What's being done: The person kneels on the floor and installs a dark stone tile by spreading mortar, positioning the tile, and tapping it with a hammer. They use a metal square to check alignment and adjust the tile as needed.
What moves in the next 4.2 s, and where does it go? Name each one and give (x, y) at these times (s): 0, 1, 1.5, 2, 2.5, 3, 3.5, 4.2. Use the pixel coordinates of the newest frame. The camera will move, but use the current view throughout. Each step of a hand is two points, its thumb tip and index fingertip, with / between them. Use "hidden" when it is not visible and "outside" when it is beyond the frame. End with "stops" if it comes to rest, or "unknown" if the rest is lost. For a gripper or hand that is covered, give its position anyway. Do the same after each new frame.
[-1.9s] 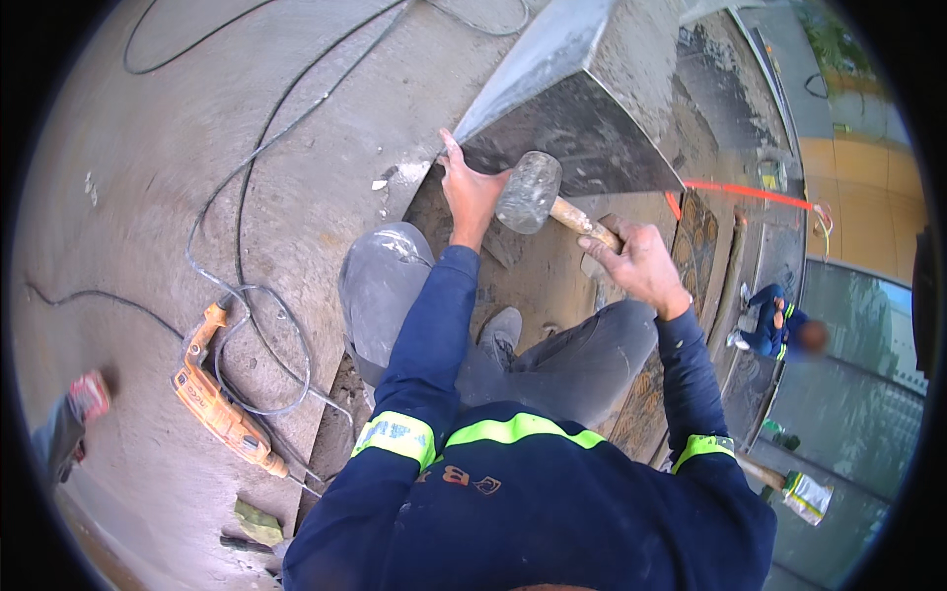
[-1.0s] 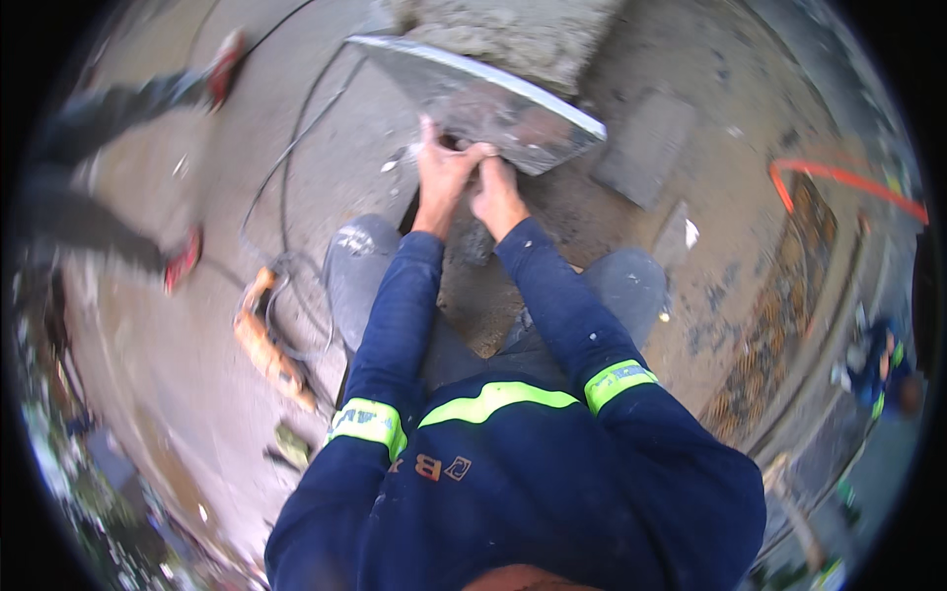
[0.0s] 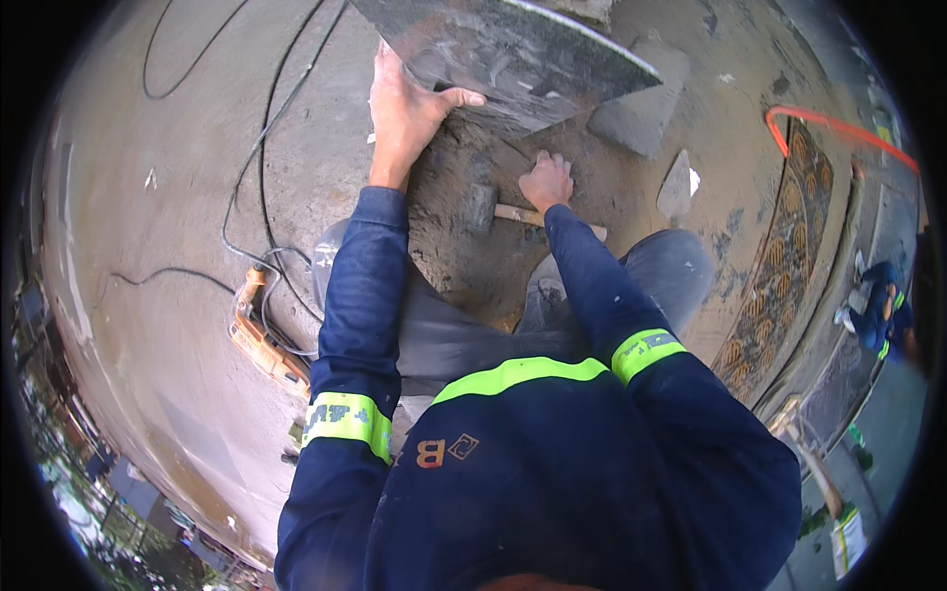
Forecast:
dark stone tile: (503, 59) (494, 122) (499, 116) (496, 122) (499, 117) (499, 106) (502, 101) (500, 96)
left hand: (482, 99)/(419, 35) (483, 92)/(422, 27) (476, 98)/(429, 46) (487, 95)/(440, 38) (479, 89)/(432, 38) (478, 89)/(433, 31) (482, 92)/(435, 45) (484, 94)/(425, 48)
right hand: (529, 178)/(539, 161) (511, 172)/(529, 153) (517, 188)/(536, 166) (537, 171)/(546, 148) (528, 159)/(540, 138) (528, 162)/(551, 141) stops

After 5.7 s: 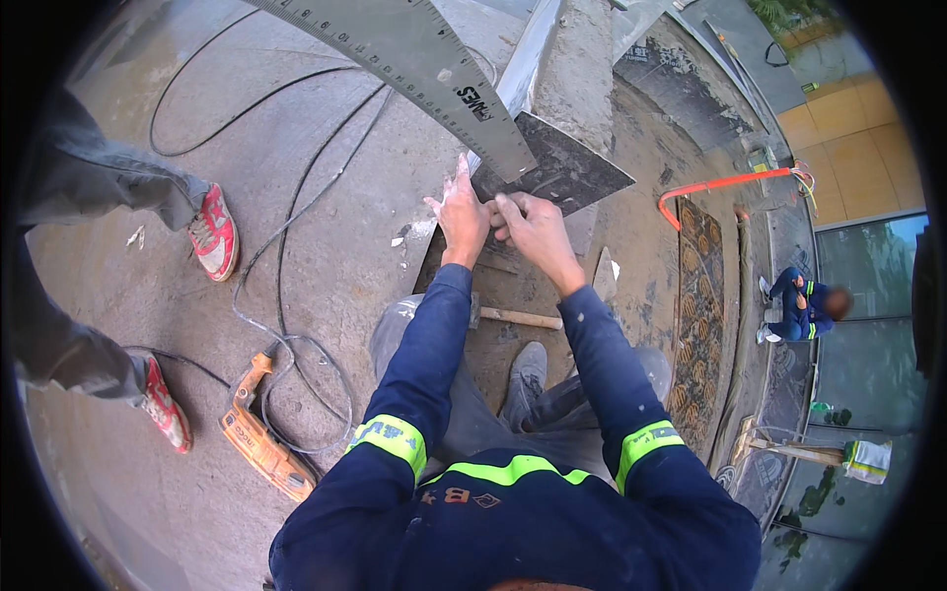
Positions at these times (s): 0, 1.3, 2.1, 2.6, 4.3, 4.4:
L-shaped metal square: (436, 74) (108, 204) (380, 226) (316, 158) (460, 159) (463, 161)
dark stone tile: (559, 165) (541, 170) (480, 221) (513, 175) (546, 175) (546, 175)
right hand: (501, 197)/(496, 213) (487, 179)/(492, 192) (482, 167)/(489, 165) (473, 167)/(465, 179) (502, 211)/(499, 218) (510, 241)/(510, 246)

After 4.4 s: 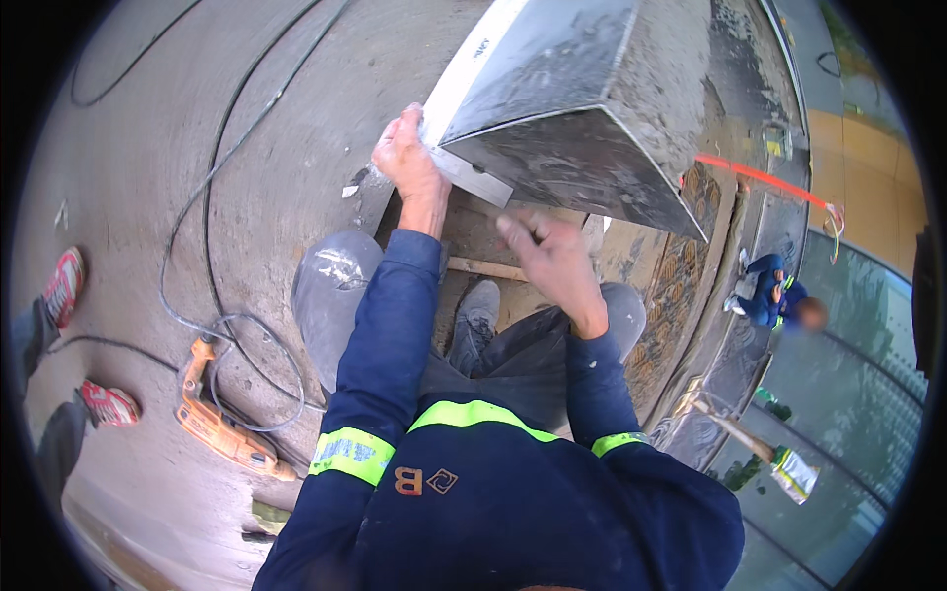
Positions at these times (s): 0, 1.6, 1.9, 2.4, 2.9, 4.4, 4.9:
rubber mallet with wooden handle: (471, 266) (471, 266) (471, 266) (471, 266) (471, 266) (464, 250) (481, 216)
L-shaped metal square: (451, 92) (459, 82) (451, 63) (321, 55) (306, 89) stops
dark stone tile: (580, 163) (580, 163) (580, 163) (580, 159) (571, 158) (534, 137) (545, 143)
left hand: (412, 107)/(417, 111) (415, 106)/(418, 112) (409, 96)/(402, 93) (291, 72)/(282, 77) (441, 156)/(385, 153) (474, 148)/(410, 123) (476, 148)/(424, 121)
right hand: (502, 225)/(500, 222) (497, 174)/(487, 186) (492, 168)/(485, 179) (490, 167)/(484, 178) (486, 167)/(486, 183) (489, 259)/(497, 250) (499, 239)/(506, 231)

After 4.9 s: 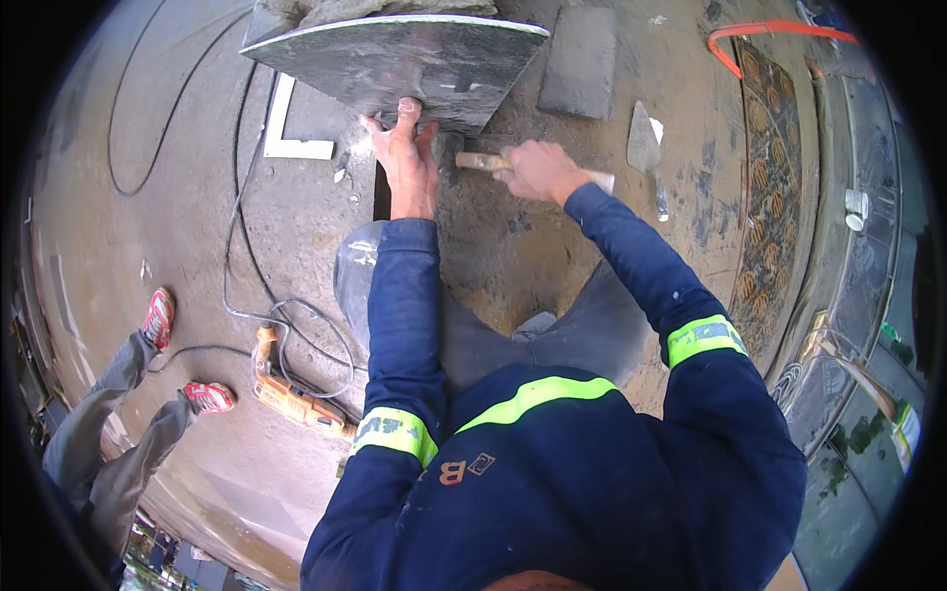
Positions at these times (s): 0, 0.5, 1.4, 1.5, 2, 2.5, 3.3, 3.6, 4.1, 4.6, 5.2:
rubber mallet with wooden handle: (476, 161) (473, 186) (486, 199) (480, 202) (390, 221) (377, 217) (419, 213) (421, 190) (418, 191) (404, 208) (423, 210)
dark stone tile: (407, 66) (411, 66) (451, 42) (449, 42) (444, 51) (452, 46) (428, 60) stops
left hand: (408, 100)/(371, 99) (411, 98)/(372, 98) (439, 86)/(389, 106) (439, 87)/(391, 105) (427, 92)/(407, 97) (431, 91)/(397, 100) (414, 94)/(382, 91) stops
right hand: (501, 178)/(513, 168) (504, 192)/(512, 180) (574, 204)/(590, 190) (571, 204)/(586, 186) (514, 181)/(532, 161) (517, 180)/(533, 164) (503, 202)/(512, 190) (499, 187)/(508, 176) (499, 177)/(507, 166) (489, 177)/(501, 166) (498, 176)/(507, 164)

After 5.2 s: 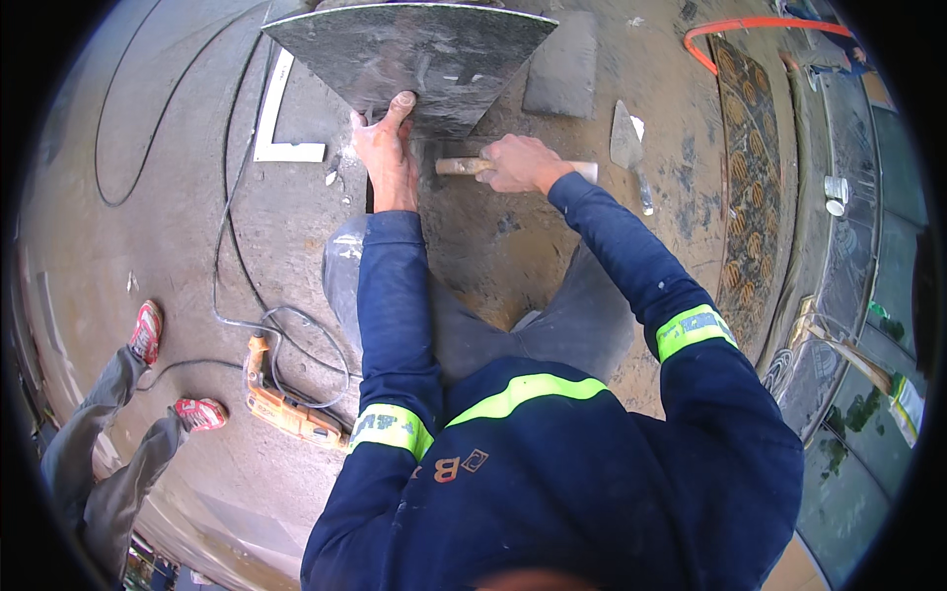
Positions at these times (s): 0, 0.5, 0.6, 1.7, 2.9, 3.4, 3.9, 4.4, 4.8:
rubber mallet with wooden handle: (454, 167) (457, 194) (477, 186) stops
L-shaped metal square: (269, 115) (269, 115) (269, 115) (269, 115) (269, 115) (269, 115) (277, 106) (281, 127) (287, 164)
dark stone tile: (417, 59) (444, 59) (449, 57) (398, 71) (422, 68) (422, 68) (422, 68) (446, 56) (463, 58)
left hand: (407, 96)/(370, 89) (422, 97)/(380, 90) (419, 95)/(377, 89) (333, 76)/(322, 80) (272, 65)/(294, 27) (272, 61)/(287, 19) outside (295, 52)/(354, 20) (324, 56)/(371, 34)
right hand: (488, 174)/(496, 163) (484, 199)/(498, 183) (481, 180)/(490, 167) (498, 73)/(529, 80) (467, 177)/(430, 172) (301, 185)/(294, 192) (311, 143)/(326, 172) (349, 159)/(366, 185) (396, 182)/(405, 200)

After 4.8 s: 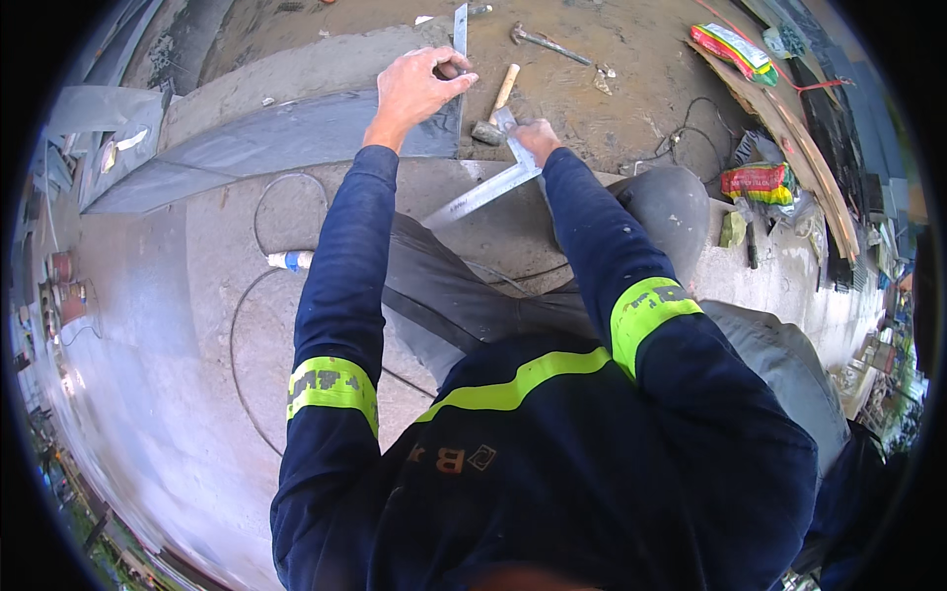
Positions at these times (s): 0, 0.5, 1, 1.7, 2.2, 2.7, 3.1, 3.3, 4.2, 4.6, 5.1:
L-shaped metal square: (488, 192) (424, 129) (417, 125) (424, 129) (433, 127) (405, 127) (416, 129) (416, 128) (421, 131) (417, 131) (468, 156)
left hand: (472, 81)/(461, 67) (447, 53)/(436, 46) (475, 58)/(457, 21) (468, 60)/(460, 29) (402, 65)/(382, 51) (354, 132)/(350, 133) (338, 140)/(334, 145) (339, 136)/(335, 145) (334, 136)/(337, 143) (343, 136)/(328, 153) (475, 46)/(467, 16)
right hand: (502, 127)/(510, 130) (474, 82)/(475, 95) (471, 81)/(470, 88) (469, 81)/(469, 89) (471, 84)/(467, 89) (473, 81)/(469, 88) (469, 82)/(467, 89) (471, 83)/(471, 91) (472, 80)/(470, 82) (473, 74)/(478, 81) (502, 150)/(499, 155)

